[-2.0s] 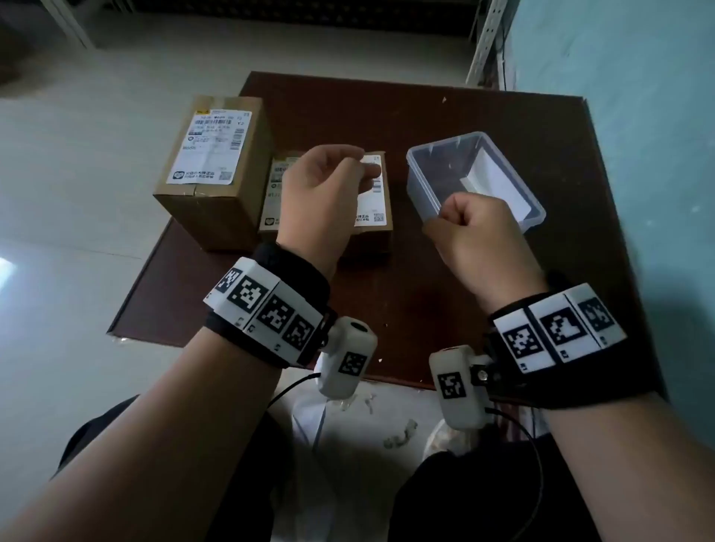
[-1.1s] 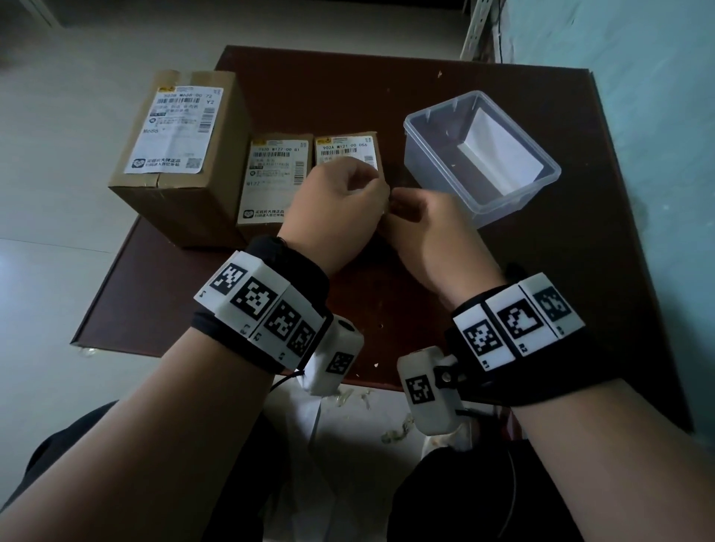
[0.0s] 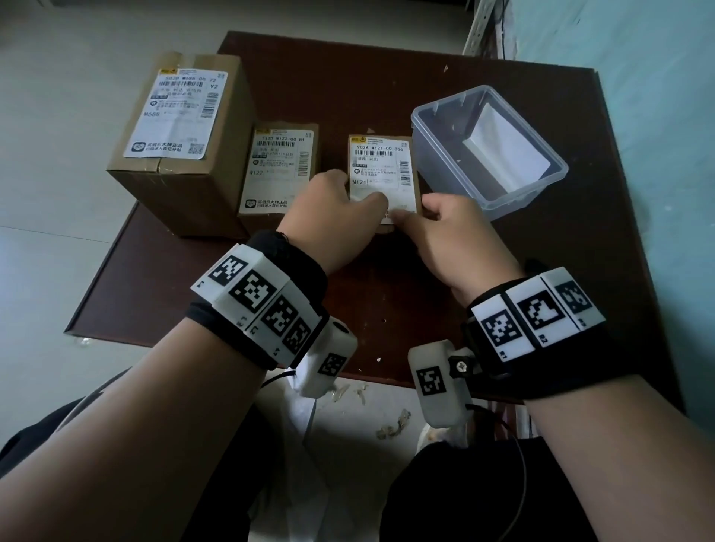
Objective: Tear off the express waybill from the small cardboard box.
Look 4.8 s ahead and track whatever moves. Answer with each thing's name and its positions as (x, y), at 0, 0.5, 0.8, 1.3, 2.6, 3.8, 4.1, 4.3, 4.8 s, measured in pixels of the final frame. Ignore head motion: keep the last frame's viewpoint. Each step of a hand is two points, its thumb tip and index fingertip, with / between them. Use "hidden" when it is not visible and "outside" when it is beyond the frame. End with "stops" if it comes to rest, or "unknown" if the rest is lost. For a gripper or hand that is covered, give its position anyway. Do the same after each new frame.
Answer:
small cardboard box: (382, 182) (351, 104) (301, 126) (290, 151) (391, 206) (391, 211) (387, 218) (387, 224) (387, 226)
white express waybill: (381, 177) (356, 89) (307, 104) (299, 134) (376, 185) (378, 200) (374, 206) stops
left hand: (378, 195)/(375, 203) (328, 119)/(312, 90) (287, 131)/(279, 101) (308, 156)/(320, 148) (409, 208)/(377, 189) (400, 209)/(387, 256) (399, 209)/(384, 258) (397, 208)/(373, 257) (415, 208)/(386, 248)
right hand: (391, 205)/(387, 202) (397, 157)/(405, 133) (357, 169)/(384, 142) (366, 188)/(390, 155) (435, 192)/(438, 175) (426, 190)/(424, 176) (423, 191)/(425, 175) (424, 190)/(425, 176) (429, 190)/(418, 181)

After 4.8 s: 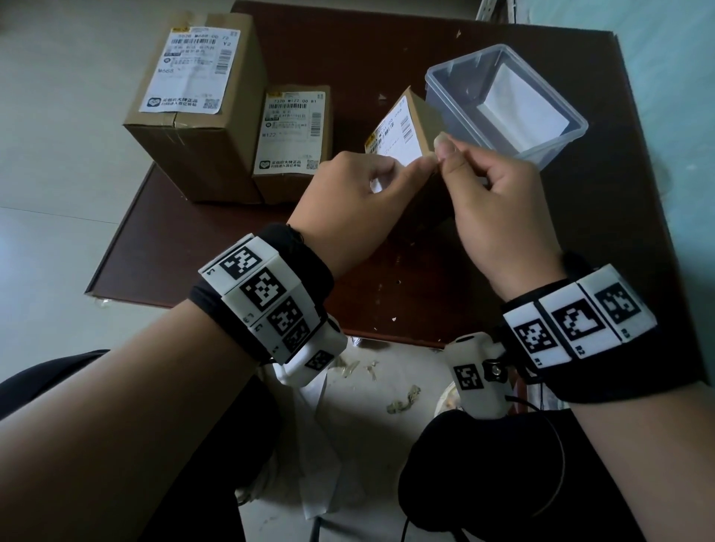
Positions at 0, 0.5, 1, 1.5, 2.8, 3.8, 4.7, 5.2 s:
small cardboard box: (413, 149) (416, 162) (424, 174) (435, 186) (422, 183) stops
white express waybill: (397, 136) (402, 142) (408, 147) (422, 151) (412, 147) stops
left hand: (434, 153)/(402, 203) (423, 159)/(401, 199) (406, 162)/(384, 212) (432, 168)/(435, 192) (406, 174)/(402, 183) (404, 171)/(400, 176) (407, 179)/(409, 178) (399, 174)/(406, 178)
right hand: (447, 138)/(434, 134) (447, 149)/(446, 133) (442, 166)/(445, 142) (457, 139)/(456, 122) (439, 144)/(449, 126) (442, 132)/(452, 120) (427, 145)/(459, 122) (412, 149)/(456, 123)

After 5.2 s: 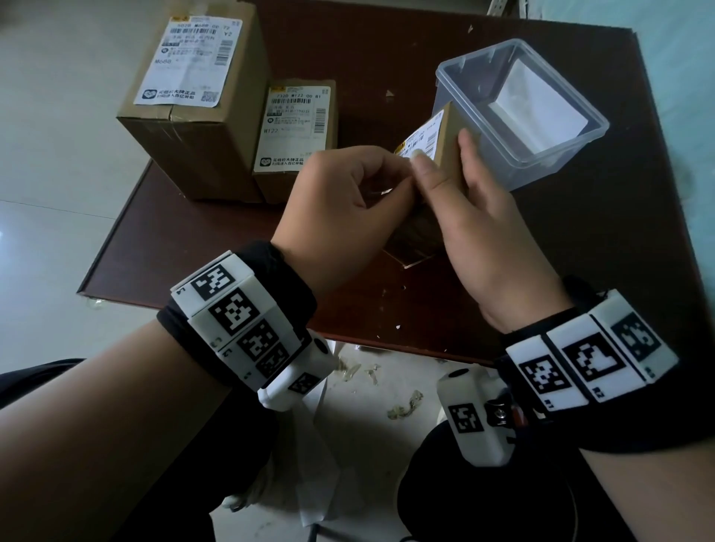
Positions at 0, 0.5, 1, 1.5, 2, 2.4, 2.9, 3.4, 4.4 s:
left hand: (408, 174)/(415, 178) (405, 173)/(408, 181) (405, 176)/(408, 185) (412, 170)/(410, 178) (413, 169)/(409, 177) (407, 170)/(405, 179) (404, 167)/(404, 176) (402, 167)/(402, 178) (429, 182)/(420, 166)
right hand: (422, 147)/(469, 120) (420, 150)/(469, 117) (422, 150)/(470, 119) (435, 155)/(470, 121) (436, 157)/(474, 122) (433, 157)/(475, 123) (434, 157)/(474, 123) (432, 157)/(468, 121) (458, 125)/(451, 121)

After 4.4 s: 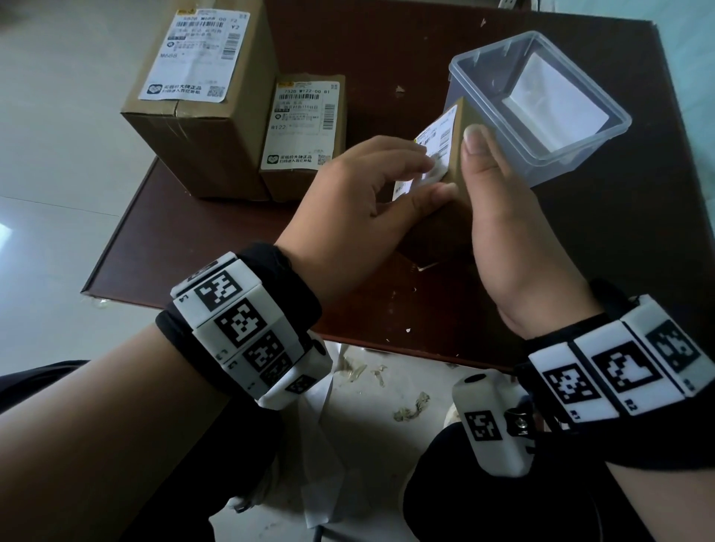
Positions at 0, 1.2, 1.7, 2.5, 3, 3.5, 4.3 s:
small cardboard box: (446, 179) (441, 187) stops
left hand: (444, 180)/(434, 163) (428, 184)/(424, 187) (428, 185)/(420, 191) (426, 182)/(420, 191) (427, 183)/(422, 190) (423, 179)/(417, 190) (418, 174)/(408, 189)
right hand: (478, 120)/(466, 117) (465, 131)/(472, 116) (463, 144)/(470, 120) (461, 140)/(470, 117) (462, 138)/(472, 117) (450, 141)/(473, 117) (446, 155)/(473, 120)

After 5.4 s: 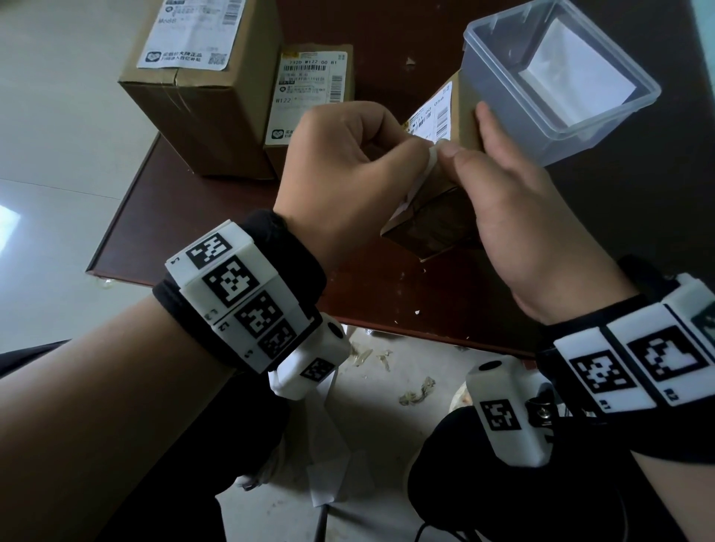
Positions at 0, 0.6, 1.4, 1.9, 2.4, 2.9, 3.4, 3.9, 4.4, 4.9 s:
left hand: (410, 149)/(408, 167) (435, 162)/(433, 150) (438, 167)/(431, 162) (438, 164)/(428, 162) (435, 165)/(413, 182) (438, 175)/(411, 191) (435, 171)/(411, 186) (434, 170)/(409, 186) (432, 167)/(407, 185) (422, 173)/(404, 184)

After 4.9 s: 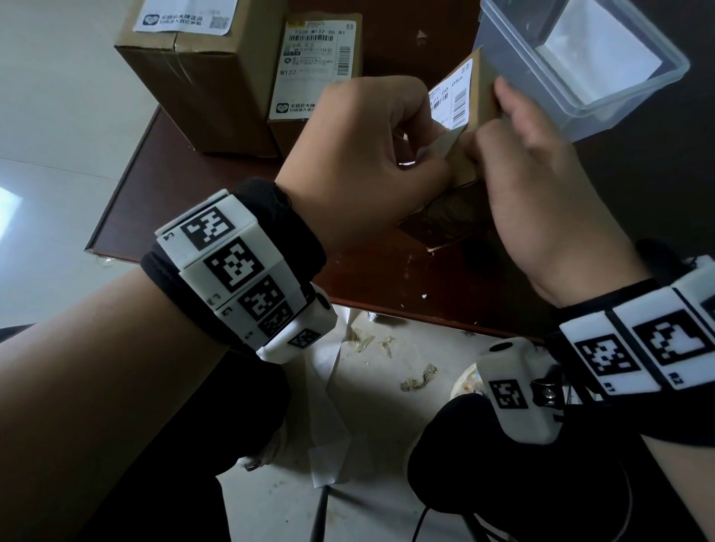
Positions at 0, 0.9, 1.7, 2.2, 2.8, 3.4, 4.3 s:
left hand: (435, 148)/(416, 160) (439, 147)/(409, 160) (423, 151)/(406, 160) (427, 143)/(413, 152) (423, 149)/(441, 159) (461, 130)/(437, 134) (444, 129)/(422, 137)
right hand: (483, 114)/(499, 61) (480, 116)/(500, 64) (484, 115)/(498, 63) (491, 111)/(497, 64) (478, 116)/(489, 67) (494, 101)/(499, 67) (482, 112)/(475, 73)

